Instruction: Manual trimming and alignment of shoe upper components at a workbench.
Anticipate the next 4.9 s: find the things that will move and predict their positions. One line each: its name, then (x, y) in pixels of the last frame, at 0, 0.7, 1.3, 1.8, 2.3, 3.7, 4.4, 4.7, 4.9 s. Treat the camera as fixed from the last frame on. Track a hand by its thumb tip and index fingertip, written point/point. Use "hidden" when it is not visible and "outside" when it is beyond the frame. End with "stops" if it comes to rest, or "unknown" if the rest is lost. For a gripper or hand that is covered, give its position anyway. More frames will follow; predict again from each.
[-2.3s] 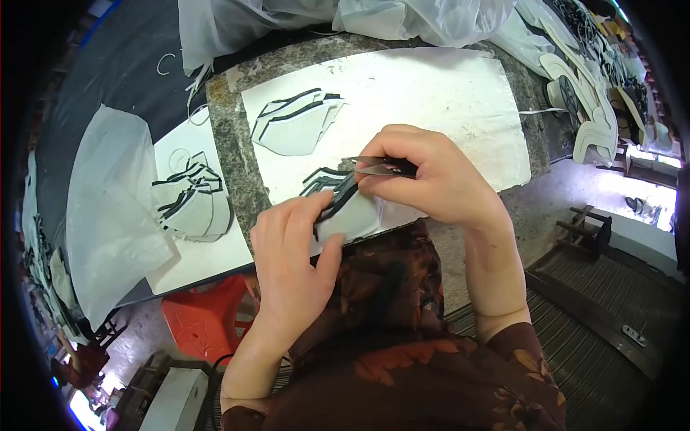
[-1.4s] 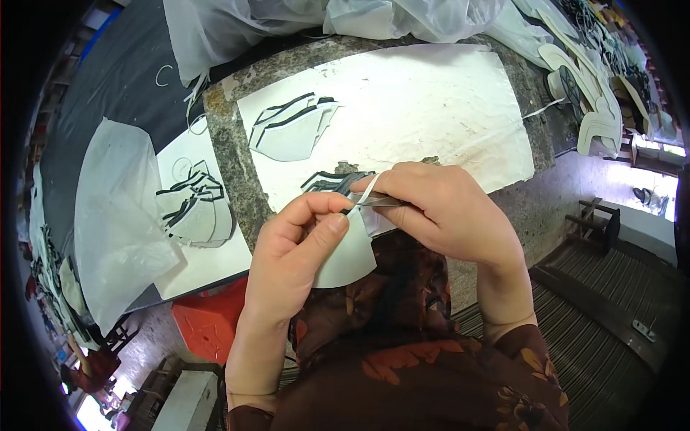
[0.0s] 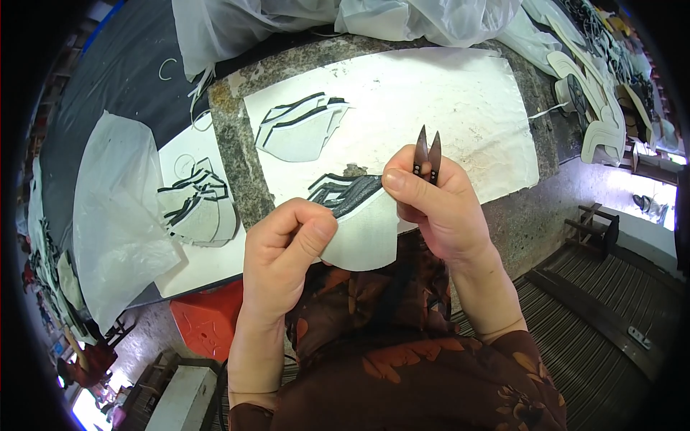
black thread snips: (427, 159) (437, 150) (383, 269) (400, 240) (393, 246) (363, 210) (385, 193) (383, 190) (380, 185)
thin white tape strip: (480, 143) (488, 129) (462, 174) (457, 180) (450, 180) (446, 165) (459, 154) (459, 149) (461, 146)
pale black-edged shoe piece: (362, 235) (296, 164) (316, 135) stops
pale black-edged shoe piece: hidden (354, 217) (354, 217) (354, 217) (354, 217) (338, 229) (354, 223) (358, 221) (360, 219)
left hand: (325, 219)/(332, 224) (277, 154)/(280, 161) (367, 239)/(367, 229) (345, 266)/(344, 256) (341, 266)/(339, 257) (343, 256)/(345, 236) (342, 250)/(346, 228) (344, 247)/(346, 217) (344, 248)/(348, 216)
right hand: (384, 177)/(392, 186) (408, 157)/(384, 160) (376, 270)/(356, 258) (371, 260)/(371, 242) (367, 254)/(362, 241) (354, 216)/(358, 204) (378, 200)/(382, 189) (381, 195)/(383, 185) (378, 191)/(381, 181)

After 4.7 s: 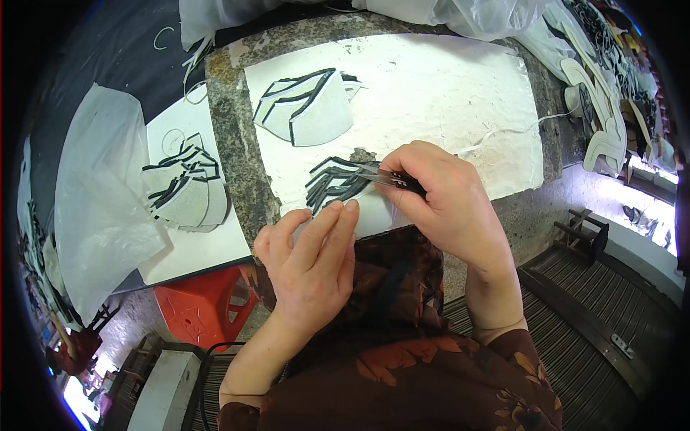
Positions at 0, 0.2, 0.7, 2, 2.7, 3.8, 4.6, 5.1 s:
black thread snips: (394, 179) (391, 173) (401, 154) (431, 176) (411, 206) (431, 159) (392, 276) (410, 247)
thin white tape strip: (478, 143) (480, 141) (488, 130) (503, 148) (488, 151) (514, 140) (475, 184) (472, 177)
pale black-edged shoe piece: (365, 211) (368, 210) (376, 204) (364, 212) (344, 260) (332, 218) (296, 131) (296, 131)
left hand: (344, 237)/(350, 205) (345, 239)/(353, 205) (350, 239)/(370, 195) (358, 225)/(359, 185) (366, 220)/(371, 206) (341, 169)/(344, 150) (368, 240)/(369, 239) (343, 250)/(346, 232)
right hand: (391, 184)/(394, 174) (389, 179)/(393, 169) (398, 162)/(403, 150) (400, 194)/(404, 186) (419, 210)/(403, 188) (438, 165)/(411, 183) (396, 282)/(377, 270) (380, 260)/(379, 247)

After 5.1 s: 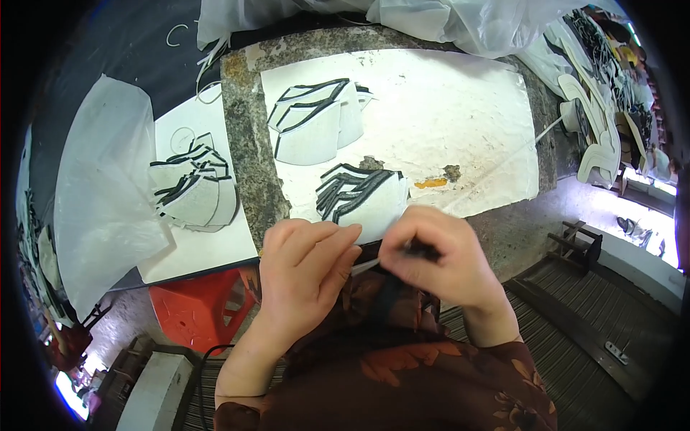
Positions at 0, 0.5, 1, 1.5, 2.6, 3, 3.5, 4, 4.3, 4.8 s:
black thread snips: (416, 250) (382, 213) (377, 206) (376, 207) (392, 196) (392, 195) (401, 184) (405, 161) (408, 158) (411, 155)
thin white tape strip: (474, 185) (463, 172) (466, 171) (467, 172) (473, 165) (473, 163) (480, 154) (490, 144) stops
pale black-edged shoe piece: (370, 212) (348, 223) (348, 226) (351, 223) (370, 221) (369, 221) (376, 217) (382, 211) stops
left hand: (351, 252)/(355, 235) (346, 260)/(353, 235) (346, 258)/(352, 233) (347, 255)/(352, 231) (354, 244)/(357, 212) (353, 243)/(356, 211) (356, 244)/(363, 209) (354, 245)/(371, 203) (351, 244)/(375, 198) (351, 242)/(377, 193)
right hand: (387, 262)/(387, 250) (368, 215)/(376, 207) (368, 213)/(376, 205) (368, 211)/(378, 206) (383, 198)/(389, 193) (384, 199)/(388, 193) (390, 185)/(397, 181) (395, 169)/(400, 165) stops

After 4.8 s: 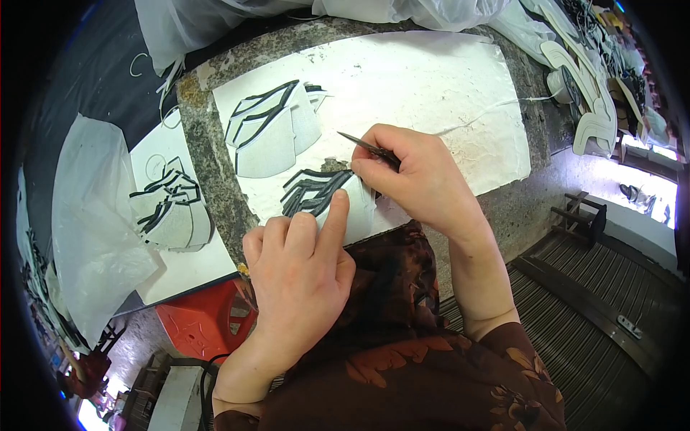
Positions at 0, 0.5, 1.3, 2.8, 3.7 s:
black thread snips: (376, 151) (395, 175) (401, 200) (395, 170) (385, 225)
thin white tape strip: (466, 124) (471, 131) (480, 152) (487, 140) (464, 158)
pale black-edged shoe piece: (355, 211) (350, 216) (346, 245) (334, 257) (273, 140)
left hand: (324, 249)/(342, 197) (324, 251)/(328, 199) (352, 234)/(342, 228) (347, 224)/(354, 195) (265, 142)/(255, 97)
right hand: (359, 164)/(366, 162) (373, 191)/(367, 170) (370, 217)/(361, 203) (402, 176)/(379, 193) (374, 234)/(356, 221)

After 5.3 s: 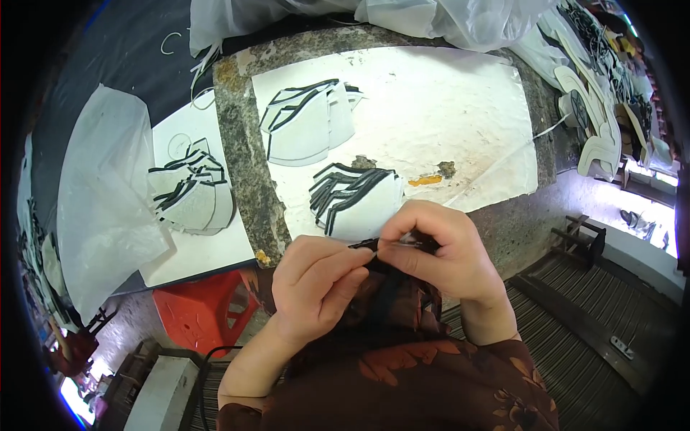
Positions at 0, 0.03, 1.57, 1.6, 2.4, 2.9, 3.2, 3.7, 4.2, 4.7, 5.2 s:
black thread snips: (411, 241) (410, 239) (368, 208) (368, 208) (379, 198) (385, 186) (391, 177) (395, 163) (393, 158) (398, 155) (410, 159)
thin white tape strip: (472, 183) (471, 183) (466, 174) (466, 174) (470, 167) (474, 160) (478, 155) (485, 144) (488, 139) (491, 142) (490, 145)
pale black-edged shoe piece: (364, 211) (364, 211) (342, 225) (342, 225) (362, 221) (367, 217) (373, 213) (380, 207) stops
left hand: (366, 267)/(362, 251) (362, 265)/(359, 248) (340, 245)/(346, 227) (340, 245)/(345, 227) (344, 242)/(351, 212) (344, 241)/(352, 210) (343, 242)/(359, 207) (347, 244)/(367, 201) (343, 241)/(372, 194) (346, 240)/(373, 187) (345, 242)/(364, 187)
right hand: (386, 252)/(389, 245) (382, 259)/(384, 251) (359, 210)/(367, 205) (360, 211)/(367, 206) (373, 202)/(380, 197) (377, 191)/(388, 184) (382, 182)/(394, 173) (392, 173)/(396, 162) (387, 164)/(397, 158) (392, 161)/(398, 157) (393, 172)/(393, 164)

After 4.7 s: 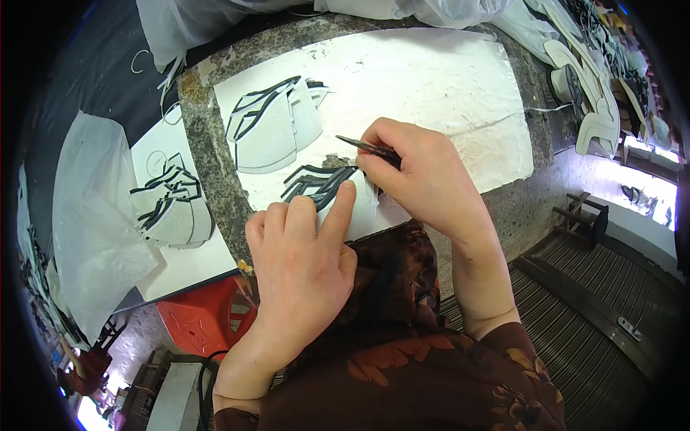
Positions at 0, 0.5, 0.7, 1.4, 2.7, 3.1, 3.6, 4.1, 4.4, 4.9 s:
black thread snips: (373, 150) (387, 152) (390, 174) (403, 189) (416, 191) (412, 197) (390, 199) (380, 200) (386, 176) (387, 176)
thin white tape strip: (475, 127) (475, 131) (477, 133) (483, 147) (488, 158) (488, 162) (473, 156) (480, 153) (484, 152) (482, 141)
pale black-edged shoe piece: (359, 208) (355, 210) (350, 214) (336, 223) (348, 261) (349, 265) (336, 261) (349, 262) (339, 256) (263, 133)
left hand: (325, 244)/(347, 187) (325, 246)/(338, 188) (323, 246)/(331, 191) (341, 223)/(332, 200) (313, 255)/(320, 256) (363, 249)/(351, 239) (354, 236)/(355, 208) (360, 239)/(368, 199) (354, 223)/(356, 183) (310, 214)/(295, 160)
right hand: (366, 157)/(373, 151) (368, 169)/(369, 159) (369, 188)/(365, 167) (373, 201)/(374, 189) (381, 228)/(388, 224) (384, 226)/(374, 222) (394, 207)/(374, 185) (391, 199)/(374, 204) (390, 187)/(366, 199) (370, 194)/(365, 159)

